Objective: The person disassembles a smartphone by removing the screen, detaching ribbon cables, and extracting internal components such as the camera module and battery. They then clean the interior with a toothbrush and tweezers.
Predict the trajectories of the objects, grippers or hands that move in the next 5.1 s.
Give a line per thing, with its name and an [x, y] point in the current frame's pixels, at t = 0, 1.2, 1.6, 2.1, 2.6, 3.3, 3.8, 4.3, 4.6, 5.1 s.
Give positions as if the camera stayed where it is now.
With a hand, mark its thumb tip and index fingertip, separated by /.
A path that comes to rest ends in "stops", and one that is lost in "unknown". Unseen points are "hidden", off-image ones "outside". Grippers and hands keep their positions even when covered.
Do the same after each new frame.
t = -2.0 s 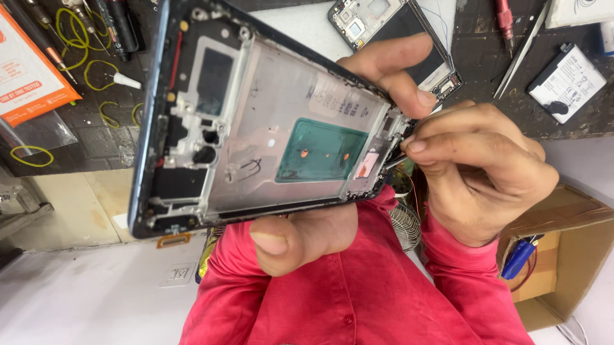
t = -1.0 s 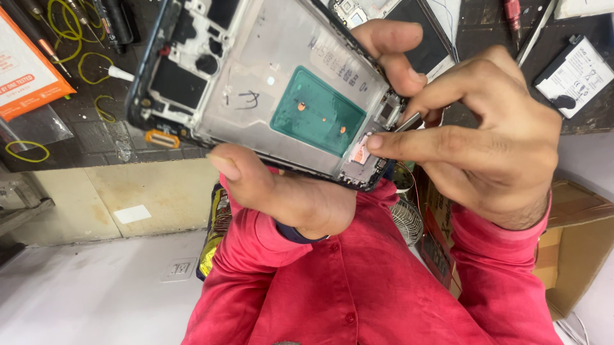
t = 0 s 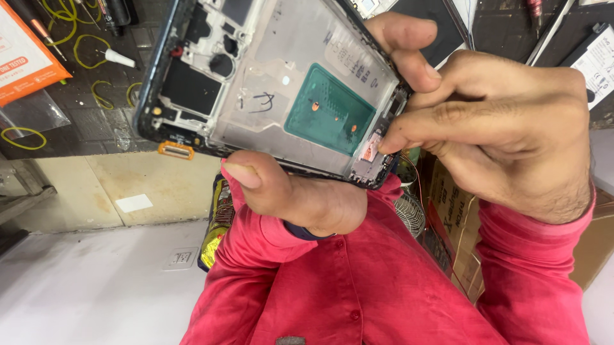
phone frame with green patch: [283, 86] [276, 78] [274, 76] [275, 69] [270, 68] [274, 65] [270, 58] [266, 55] [265, 52] [279, 52]
flat metal razor blade: hidden hidden hidden hidden hidden hidden hidden [416, 137] [428, 150] [434, 144]
left hand: [214, 163]/[358, 41] [207, 137]/[357, 37] [207, 130]/[356, 39] [205, 119]/[353, 38] [207, 114]/[356, 38] [209, 111]/[356, 41] [205, 107]/[352, 39] [198, 105]/[347, 38] [196, 101]/[349, 41] [207, 93]/[352, 39]
right hand: [443, 139]/[401, 122] [443, 123]/[405, 116] [404, 116]/[395, 119] [404, 115]/[397, 121] [402, 103]/[402, 107] [406, 108]/[398, 116] [400, 106]/[396, 117] [407, 144]/[402, 120] [381, 138]/[381, 117] [392, 144]/[394, 125]

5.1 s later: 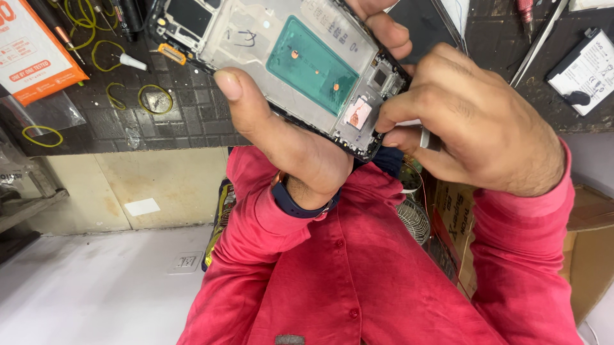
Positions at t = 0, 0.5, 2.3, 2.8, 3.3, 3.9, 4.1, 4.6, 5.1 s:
phone frame with green patch: [278, 48] [276, 45] [138, 102] [172, 87] [221, 82] [217, 86] [232, 80] [239, 73] [243, 69]
phone frame with black panel: [426, 25] [426, 25] [426, 25] [426, 25] [426, 25] [426, 25] [426, 25] [403, 35] [403, 45]
flat metal razor blade: [428, 139] [429, 143] hidden [426, 127] [420, 187] hidden hidden hidden hidden
left hand: [211, 86]/[347, 37] [212, 85]/[345, 35] [75, 185]/[227, 48] [90, 155]/[256, 34] [127, 145]/[311, 49] [147, 118]/[262, 43] [168, 111]/[265, 33] [177, 99]/[290, 31] [175, 99]/[296, 30]
right hand: [388, 140]/[388, 120] [401, 139]/[384, 128] unknown

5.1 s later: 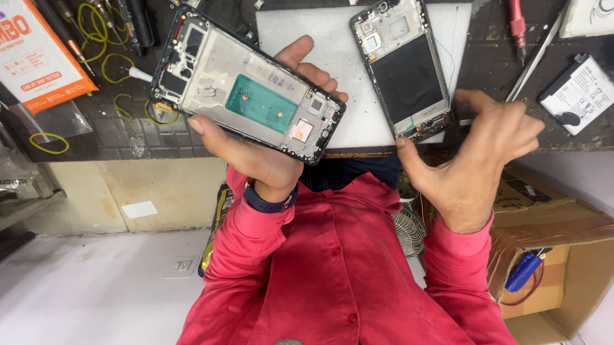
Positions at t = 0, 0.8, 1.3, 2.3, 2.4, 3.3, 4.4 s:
phone frame with green patch: [248, 88] [247, 90] [276, 97] [27, 55] [17, 49] [33, 72] [33, 72]
phone frame with black panel: [403, 69] [403, 69] [403, 69] [403, 69] [403, 69] [401, 67] [376, 101]
flat metal razor blade: hidden [400, 170] [376, 165] [427, 179] [436, 176] hidden hidden
left hand: [181, 117]/[300, 50] [195, 112]/[278, 49] [258, 110]/[295, 65] [19, 94]/[20, 49] [19, 89]/[27, 49] [84, 139]/[73, 93] [327, 153]/[340, 85]
right hand: [399, 137]/[463, 103] [358, 161]/[389, 132] [349, 162]/[345, 143] [403, 160]/[414, 147] [406, 152]/[423, 143] [389, 127]/[452, 92] [411, 148]/[427, 83]

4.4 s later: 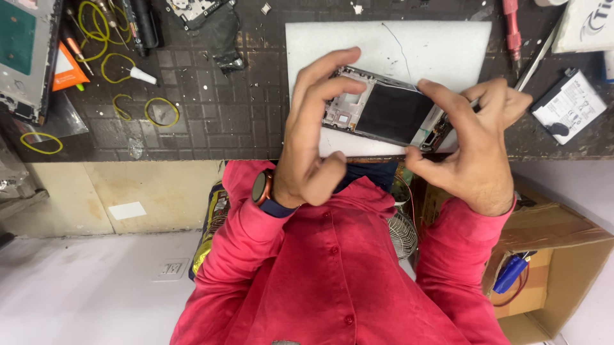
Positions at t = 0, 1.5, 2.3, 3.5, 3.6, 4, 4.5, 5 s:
flat metal razor blade: hidden [506, 88] [493, 72] stops
tiny square phone component: [266, 9] hidden hidden hidden [302, 59] [375, 195] [375, 190] [417, 179]
left hand: [333, 159]/[350, 93] [302, 126]/[311, 96] [302, 101]/[308, 93] [273, 26]/[255, 39] [296, 76]/[286, 70] [368, 201]/[363, 193] [373, 202]/[365, 198] [351, 192]/[347, 189]
right hand: [411, 155]/[429, 94] [479, 101]/[516, 61] [425, 106]/[470, 86] [424, 134]/[490, 87] [454, 149]/[519, 108] [364, 199]/[391, 189] [366, 192]/[388, 188] [427, 188]/[407, 180]

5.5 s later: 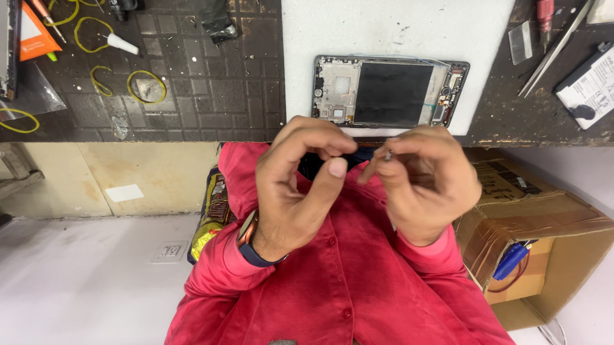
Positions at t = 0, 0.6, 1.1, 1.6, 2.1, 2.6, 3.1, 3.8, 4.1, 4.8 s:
tiny square phone component: [388, 155] [357, 158] [353, 155] [369, 155] [370, 130] [355, 103] [319, 85] [325, 88] [325, 85] [327, 76]
left hand: [339, 160]/[342, 152] [348, 158]/[350, 152] [347, 157]/[341, 155] [334, 139]/[318, 120] [308, 114]/[300, 88] [309, 111]/[306, 84] stops
right hand: [380, 155]/[397, 141] [351, 154]/[371, 146] [353, 162]/[368, 149] [379, 148]/[371, 142] [373, 132]/[381, 125] [358, 105]/[362, 98] [323, 87]/[328, 74] [331, 90]/[331, 75] [335, 99]/[323, 79] [331, 82]/[339, 71]

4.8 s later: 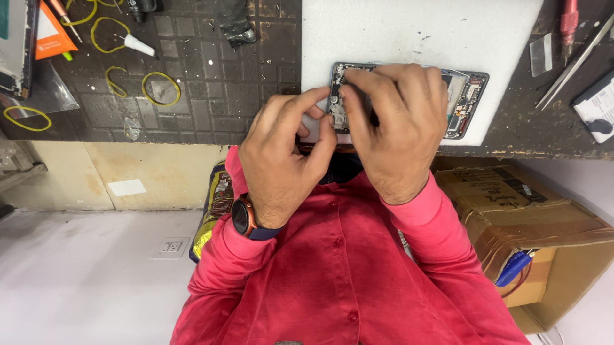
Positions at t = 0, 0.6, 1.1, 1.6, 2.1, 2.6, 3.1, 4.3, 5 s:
tiny square phone component: [342, 80] [347, 85] [501, 36] [476, 40] stops
long metal tweezers: [576, 62] [576, 62] [576, 62] [578, 44] [558, 140] [403, 107] [396, 108] [403, 99] [397, 108]
left hand: [325, 119]/[324, 88] [326, 118]/[323, 86] [357, 143]/[327, 59] [353, 141]/[332, 57] [355, 139]/[331, 52] stops
right hand: [346, 87]/[356, 77] [358, 87]/[364, 85] [505, 61]/[505, 46] [548, 100]/[576, 72] [545, 150]/[549, 138] [362, 103]/[377, 91] [355, 103]/[369, 94] [357, 95]/[369, 91] [355, 100]/[368, 94]

